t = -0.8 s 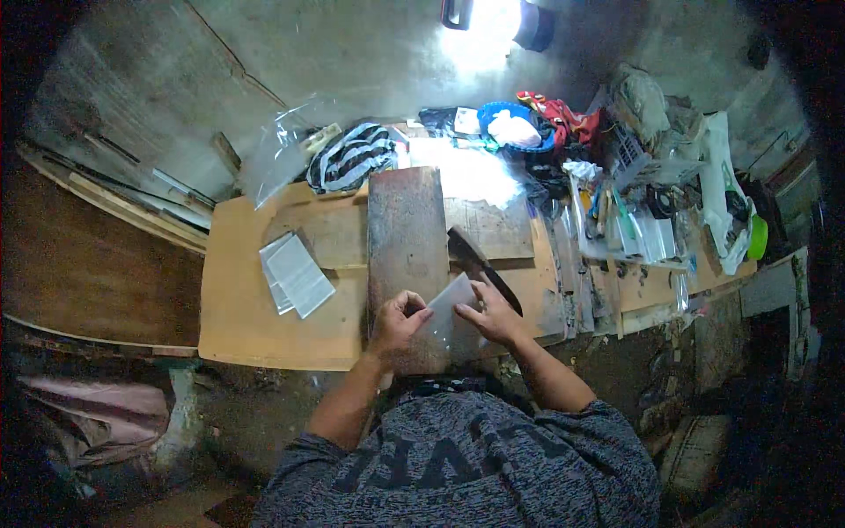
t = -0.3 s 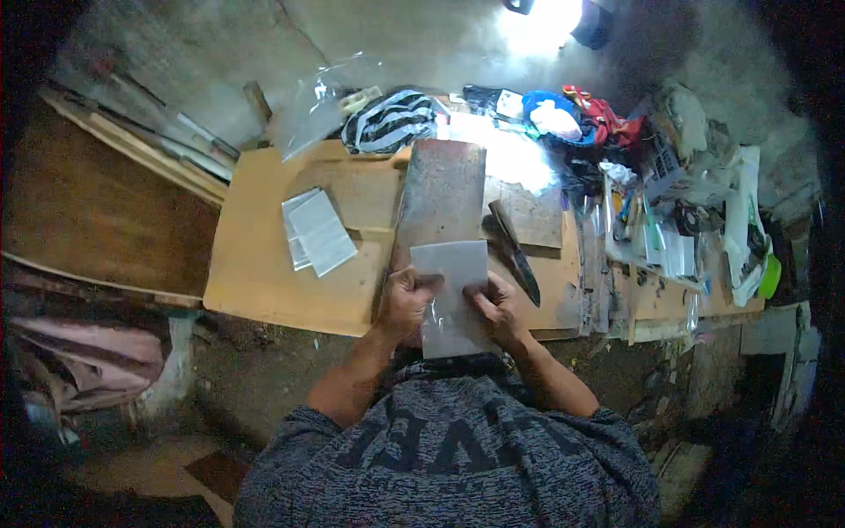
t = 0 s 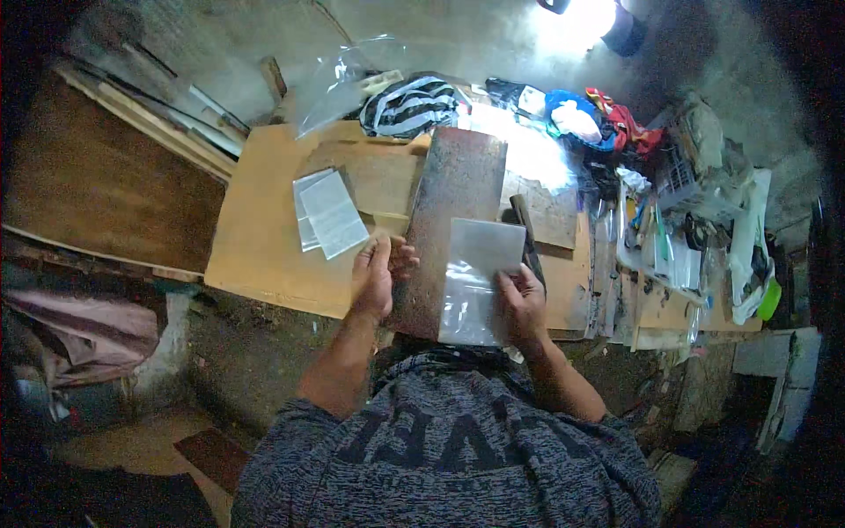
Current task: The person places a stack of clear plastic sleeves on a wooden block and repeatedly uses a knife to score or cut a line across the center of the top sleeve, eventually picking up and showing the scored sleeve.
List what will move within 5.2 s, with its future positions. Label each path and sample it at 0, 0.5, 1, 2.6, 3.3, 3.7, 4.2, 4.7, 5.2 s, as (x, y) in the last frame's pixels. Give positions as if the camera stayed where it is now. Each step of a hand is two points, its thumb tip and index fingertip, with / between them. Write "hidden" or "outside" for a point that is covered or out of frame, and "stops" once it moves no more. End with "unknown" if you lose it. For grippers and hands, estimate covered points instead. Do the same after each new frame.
stack of clear plastic sleeves: (481, 281) (482, 278) (455, 320) (457, 321) (462, 318) (466, 321) (467, 324) (447, 335) (453, 329)
left hand: (397, 241)/(410, 241) (393, 285)/(403, 279) (415, 354)/(426, 355) (416, 368)/(407, 346) (418, 364)/(410, 355) (422, 355)/(419, 354) (418, 348)/(415, 346) (422, 325)/(429, 322) (432, 353)/(442, 346)
right hand: (494, 276)/(491, 267) (504, 271)/(499, 266) (482, 304)/(471, 301) (485, 312)/(475, 301) (487, 314)/(480, 300) (490, 319)/(485, 299) (491, 321)/(486, 303) (471, 328)/(464, 311) (480, 314)/(469, 308)

